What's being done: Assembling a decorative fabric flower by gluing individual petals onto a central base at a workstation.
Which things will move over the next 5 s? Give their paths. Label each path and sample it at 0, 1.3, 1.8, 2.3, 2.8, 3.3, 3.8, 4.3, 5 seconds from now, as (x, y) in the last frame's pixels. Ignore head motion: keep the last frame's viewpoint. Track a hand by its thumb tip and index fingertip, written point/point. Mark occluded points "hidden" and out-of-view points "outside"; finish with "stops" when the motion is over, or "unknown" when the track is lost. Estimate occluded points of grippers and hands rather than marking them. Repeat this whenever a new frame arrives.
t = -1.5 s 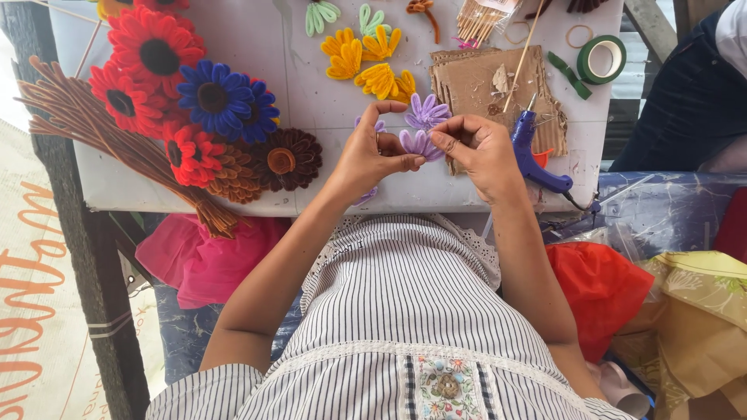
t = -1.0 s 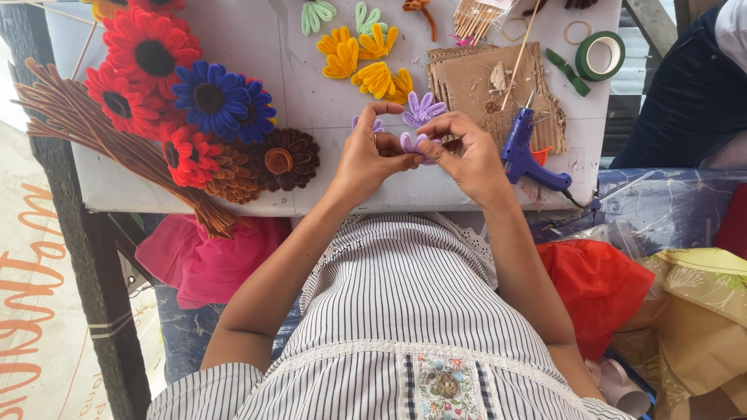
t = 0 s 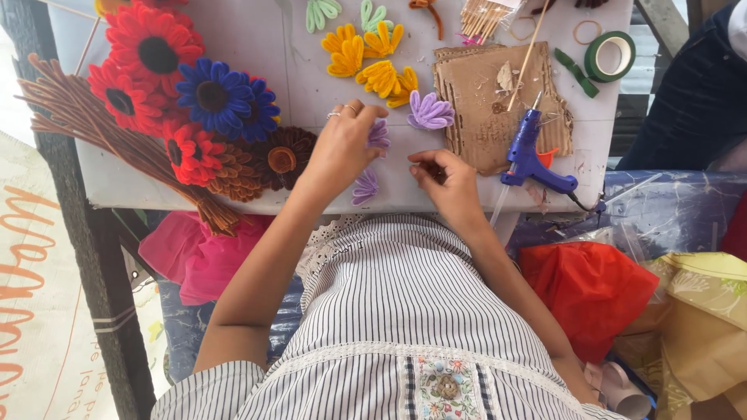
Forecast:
lavender pipe-cleaner petal cluster: (377, 136) (392, 129) (401, 139) (407, 141) (411, 147) (425, 164) (426, 159) (414, 139) (411, 133)
left hand: (379, 157)/(384, 115) (408, 139)/(375, 108) (418, 153)/(394, 98) (420, 156)/(400, 97) (422, 158)/(407, 106) (426, 181)/(418, 117) (430, 178)/(421, 115) (419, 157)/(396, 97) (416, 146)/(387, 92)
right hand: (410, 167)/(412, 158) (421, 133)/(420, 132) (429, 130)/(429, 130) (428, 127)/(432, 134) (431, 129)/(444, 141) (440, 147)/(433, 152) (442, 143)/(436, 149) (427, 145)/(432, 139) (432, 139)/(436, 134)

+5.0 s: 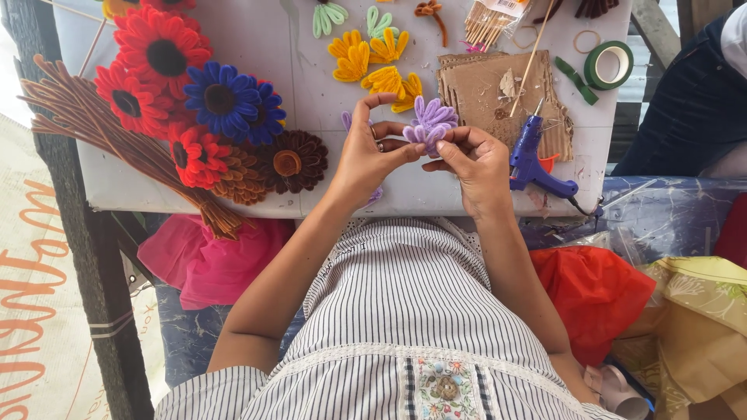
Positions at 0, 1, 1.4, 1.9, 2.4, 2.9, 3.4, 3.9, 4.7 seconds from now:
lavender pipe-cleaner petal cluster: (425, 136) (428, 147) (427, 143) (426, 143) (425, 141) (423, 147) (426, 163) (425, 157) (437, 182)
left hand: (421, 150)/(393, 98) (420, 152)/(399, 104) (420, 148)/(388, 125) (417, 147)/(394, 104) (419, 148)/(394, 117) (419, 152)/(398, 107) (415, 153)/(394, 103) (421, 158)/(403, 105) (431, 183)/(417, 127)
right hand: (437, 143)/(441, 139) (418, 152)/(428, 143) (425, 145)/(431, 137) (416, 149)/(426, 137) (417, 146)/(426, 139) (425, 141)/(428, 127) (417, 153)/(426, 142) (419, 145)/(428, 131) (436, 154)/(428, 155)

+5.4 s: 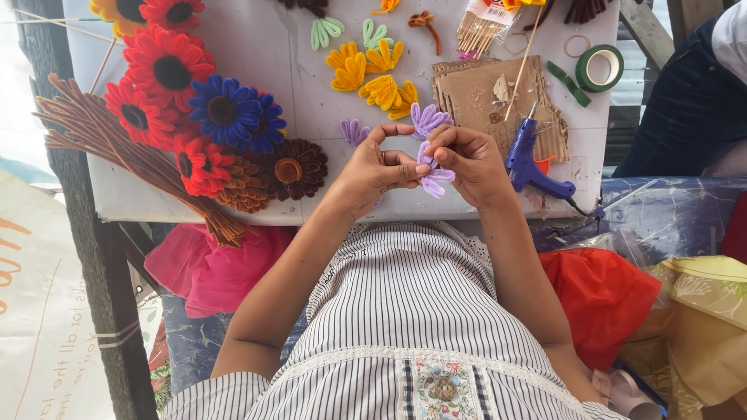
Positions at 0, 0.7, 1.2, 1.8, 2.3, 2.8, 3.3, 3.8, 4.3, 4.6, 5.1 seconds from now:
lavender pipe-cleaner petal cluster: (434, 171) (417, 158) (425, 153) (420, 137) (412, 155) (421, 155) (400, 151) (384, 152) (384, 152) (384, 152) hidden
lavender pipe-cleaner petal cluster: (373, 199) (373, 199) (373, 199) (373, 199) (373, 199) (373, 199) (373, 199) (373, 199) (382, 167) (397, 149) (393, 141)
left hand: (423, 171)/(409, 132) (410, 175)/(395, 129) (418, 168)/(396, 122) (414, 153)/(382, 114) (412, 171)/(395, 120) (406, 167)/(395, 124) (406, 168)/(381, 120) (369, 163)/(365, 152) (393, 184)/(376, 146) (401, 162)/(385, 128) (405, 152)/(381, 118)
right hand: (432, 152)/(429, 153) (412, 167)/(420, 158) (439, 136)/(425, 132) (442, 141)/(436, 132) (411, 157)/(418, 136) (393, 150)/(410, 148) (422, 136)/(426, 131) (408, 172)/(416, 172) (394, 176)/(396, 173) (408, 156)/(410, 153) (410, 154)/(415, 153)

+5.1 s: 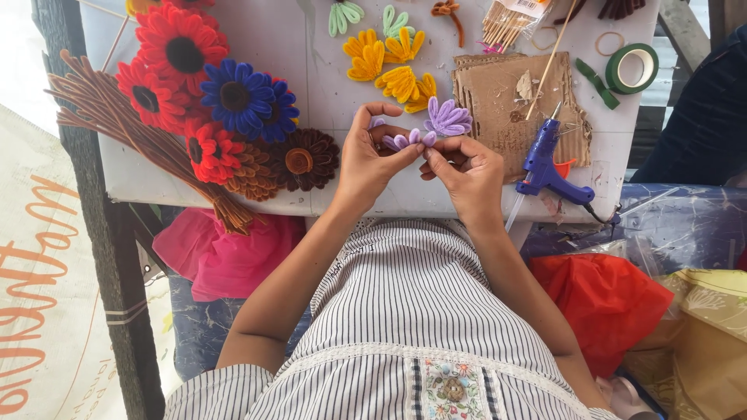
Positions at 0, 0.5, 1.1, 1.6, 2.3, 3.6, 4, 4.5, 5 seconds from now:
lavender pipe-cleaner petal cluster: (410, 139) (413, 138) (419, 139) (432, 136) (430, 147) (429, 155) (426, 144) (431, 158) (434, 164)
left hand: (419, 148)/(397, 111) (422, 148)/(397, 114) (421, 149)/(397, 109) (426, 151)/(408, 104) (426, 153)/(404, 106) (420, 152)/(396, 103) (412, 139)/(379, 99) (429, 159)/(400, 100) (427, 162)/(400, 103)
right hand: (425, 150)/(430, 149) (431, 144)/(434, 136) (432, 144)/(437, 140) (440, 143)/(445, 130) (431, 151)/(438, 145) (428, 147)/(436, 140) (430, 140)/(436, 133) (432, 145)/(440, 144) (431, 138)/(440, 139)

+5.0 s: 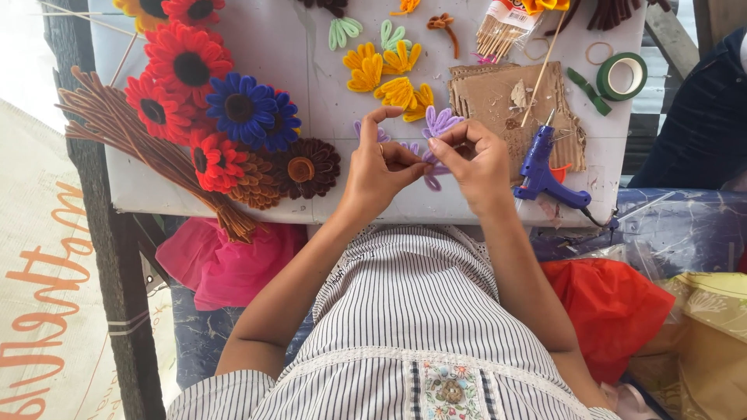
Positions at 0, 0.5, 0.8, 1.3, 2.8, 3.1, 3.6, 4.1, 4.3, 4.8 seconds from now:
lavender pipe-cleaner petal cluster: (432, 168) (439, 186) (430, 162) (429, 157) (422, 141) (430, 145) (426, 142) (427, 147) (431, 147) (424, 155)
left hand: (425, 168)/(398, 111) (431, 186)/(411, 127) (425, 165)/(395, 115) (431, 165)/(401, 112) (415, 152)/(387, 115) (421, 158)/(392, 117) (425, 158)/(394, 110) (430, 161)/(402, 125) (427, 162)/(398, 125) (423, 169)/(397, 129)
right hand: (429, 144)/(437, 145) (436, 148)/(430, 166) (442, 141)/(436, 136) (440, 136)/(439, 144) (434, 148)/(436, 149) (427, 152)/(431, 154) (427, 149)/(437, 150) (433, 134)/(447, 147) (443, 125)/(447, 138) (429, 137)/(440, 146)

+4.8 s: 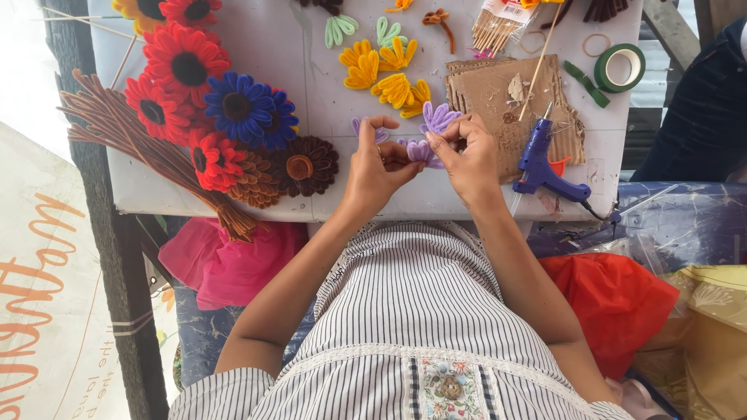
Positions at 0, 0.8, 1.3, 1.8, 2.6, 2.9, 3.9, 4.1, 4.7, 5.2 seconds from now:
lavender pipe-cleaner petal cluster: (365, 129) (365, 129) (365, 129) (365, 129) (365, 129) (365, 129) (365, 125) (376, 126) (418, 153) (420, 155)
lavender pipe-cleaner petal cluster: (423, 152) (414, 140) (416, 146) (364, 109) (373, 115) (323, 90) (395, 134) stops
left hand: (422, 165)/(395, 126) (414, 155)/(383, 118) (415, 164)/(388, 123) (370, 123)/(335, 95) (381, 128)/(352, 110) (337, 109)/(301, 94) (367, 133)/(357, 106) (385, 139)/(350, 102) (432, 160)/(401, 123) (435, 162)/(405, 125)
right hand: (428, 133)/(439, 142) (438, 124)/(437, 134) (435, 129)/(434, 141) (453, 153)/(443, 151) (436, 171)/(432, 162) (416, 171)/(412, 153) (416, 171)/(405, 160) (409, 153)/(401, 143) (437, 151)/(438, 147) (440, 144)/(439, 142)

